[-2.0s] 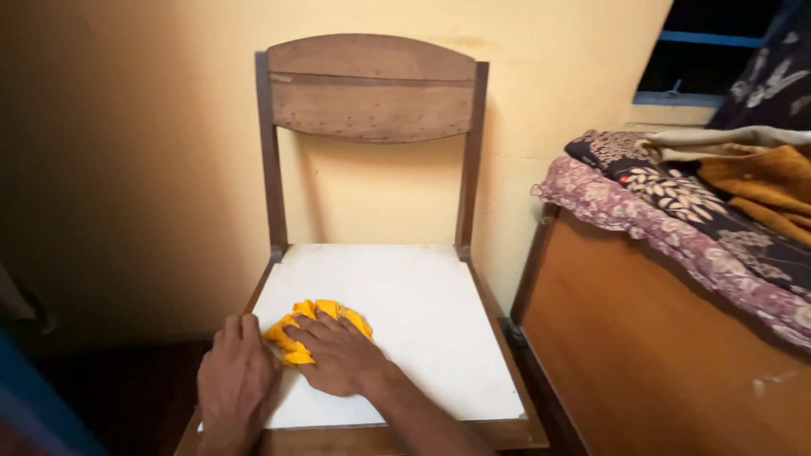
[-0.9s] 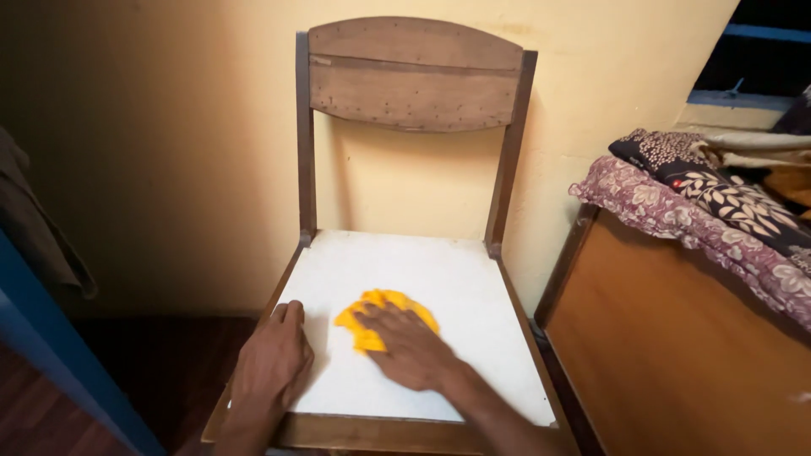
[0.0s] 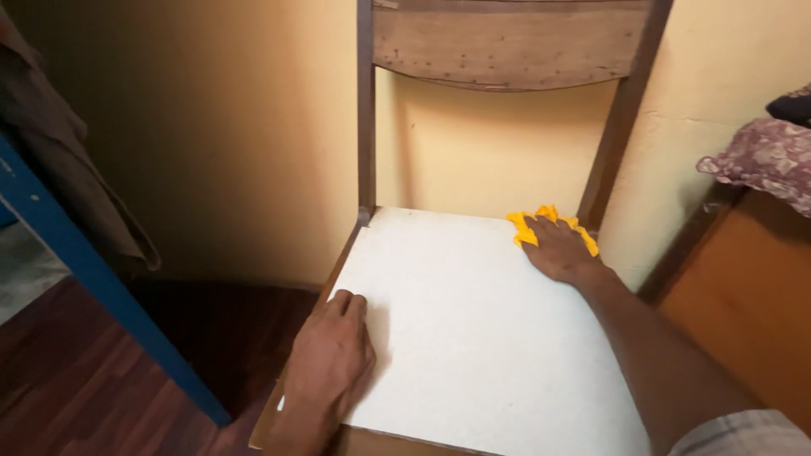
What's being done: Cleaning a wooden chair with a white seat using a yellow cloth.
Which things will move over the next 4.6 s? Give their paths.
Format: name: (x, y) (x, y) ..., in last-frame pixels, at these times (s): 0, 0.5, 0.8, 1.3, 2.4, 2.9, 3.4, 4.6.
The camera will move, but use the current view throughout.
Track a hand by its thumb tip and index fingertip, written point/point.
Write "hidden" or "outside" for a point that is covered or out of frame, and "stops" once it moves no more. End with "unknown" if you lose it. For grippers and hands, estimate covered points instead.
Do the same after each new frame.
yellow cloth: (551, 232) (446, 232) (397, 221) (385, 239) (344, 395) outside outside outside
left hand: (360, 327)/(359, 316) (355, 334)/(358, 323) (351, 332)/(355, 317) (347, 333)/(351, 322) (272, 319)/(271, 315) (299, 373)/(289, 368) (289, 392)/(291, 369) (297, 396)/(290, 377)
right hand: (523, 243)/(529, 217) (418, 248)/(424, 222) (373, 240)/(377, 214) (363, 258)/(362, 232) (314, 433)/(311, 406) outside outside outside

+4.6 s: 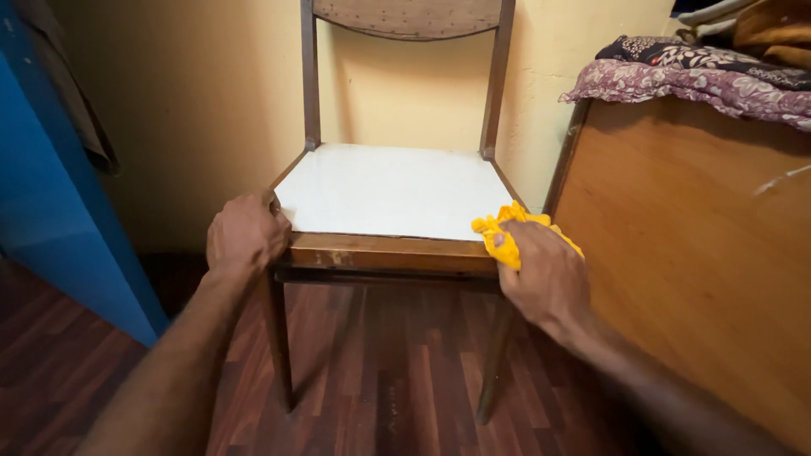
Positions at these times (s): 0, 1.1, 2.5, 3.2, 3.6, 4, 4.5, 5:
yellow cloth: (522, 234) (529, 297) (514, 328) (504, 351) (498, 360) (529, 415) (466, 321) (411, 276)
left hand: (280, 215)/(273, 210) (282, 206)/(277, 205) (267, 219)/(266, 212) (424, 246)/(418, 228) (435, 243)/(427, 236) (443, 237)/(433, 235) (440, 239)/(431, 230) (295, 256)/(291, 211)
right hand: (503, 245)/(507, 222) (541, 248)/(525, 247) (504, 369)/(490, 334) (498, 384)/(489, 369) (493, 395)/(483, 374) (539, 447)/(535, 433) (471, 343)/(454, 323) (421, 294)/(405, 258)

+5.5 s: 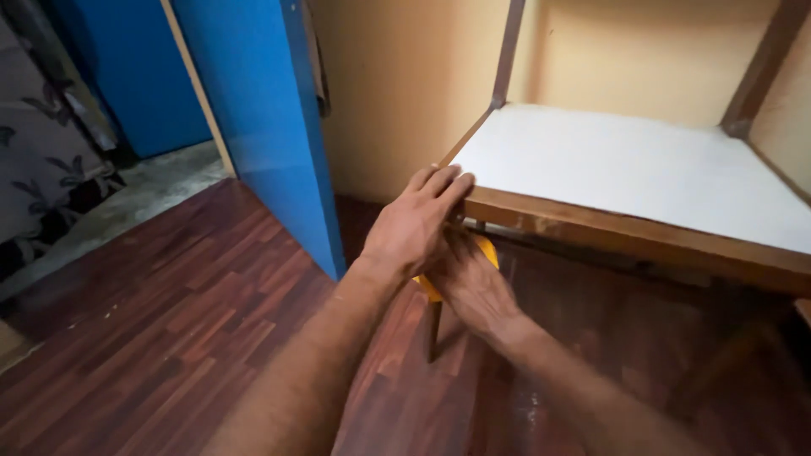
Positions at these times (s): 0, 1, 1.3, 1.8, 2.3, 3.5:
yellow cloth: (459, 263) (446, 295) (469, 285) (519, 261) (501, 186) (681, 150)
left hand: (441, 224)/(467, 177) (437, 236)/(466, 179) (427, 235)/(461, 180) (436, 230)/(465, 180) (457, 230)/(467, 188) (491, 195)/(518, 178)
right hand: (440, 278)/(425, 255) (446, 330)/(427, 312) (456, 263)/(443, 248) (545, 278)/(528, 254) (516, 222)/(495, 176) (658, 163)/(673, 151)

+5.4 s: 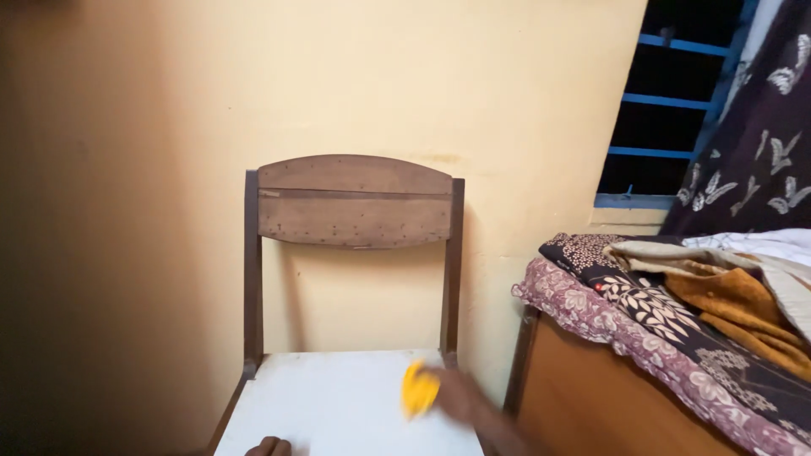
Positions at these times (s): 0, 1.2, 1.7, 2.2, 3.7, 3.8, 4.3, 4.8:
yellow cloth: (419, 389) (417, 176) (327, 201) (247, 325) (215, 439) (210, 454) (310, 392) (333, 433)
right hand: (427, 394)/(416, 385) (429, 204)/(428, 169) (327, 230)/(321, 182) (261, 358)/(242, 329) (246, 426)/(211, 426) (242, 438)/(203, 440) (318, 417)/(304, 386) outside/(316, 431)

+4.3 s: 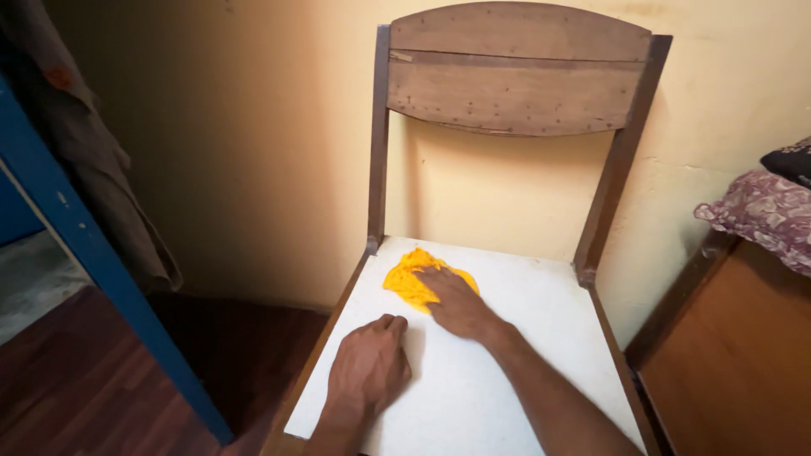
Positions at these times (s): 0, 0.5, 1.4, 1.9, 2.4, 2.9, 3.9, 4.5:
yellow cloth: (424, 279) (447, 322) (504, 263) (407, 251) (437, 295) (495, 366) (587, 309) (588, 286)
left hand: (396, 352)/(398, 340) (398, 357)/(400, 324) (406, 358)/(410, 329) (408, 351)/(409, 322) (407, 347)/(407, 324) (406, 348)/(404, 328) (402, 348)/(403, 333) (383, 333)/(385, 322)
right hand: (430, 303)/(418, 272) (436, 354)/(430, 316) (483, 276)/(495, 254) (385, 271)/(391, 249) (425, 319)/(422, 288) (476, 404)/(473, 356) (567, 329)/(572, 299) (565, 304)/(572, 278)

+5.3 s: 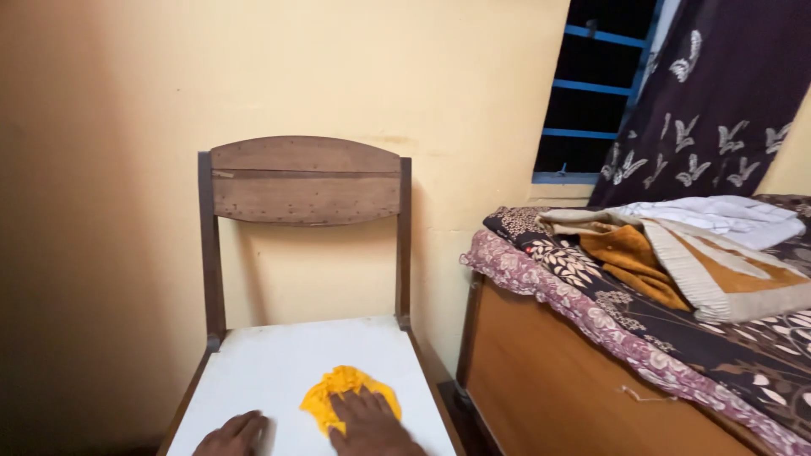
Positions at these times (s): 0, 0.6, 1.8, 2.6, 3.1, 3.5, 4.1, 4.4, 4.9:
yellow cloth: (350, 399) (361, 359) (231, 365) (361, 388) (340, 365) (294, 402) (396, 399) (340, 436) outside
left hand: (248, 442)/(263, 416) (234, 455)/(253, 420) (228, 433)/(226, 395) (227, 435)/(225, 413) (244, 430)/(236, 415) (241, 443)/(239, 418) (234, 444)/(236, 428) (236, 443)/(239, 433) (232, 420)/(234, 420)
right hand: (332, 429)/(337, 396) (344, 381)/(350, 354) (227, 406)/(215, 368) (345, 422)/(344, 383) (314, 389)/(321, 362) (267, 438)/(267, 405) (376, 427)/(378, 396) outside/(316, 442) outside

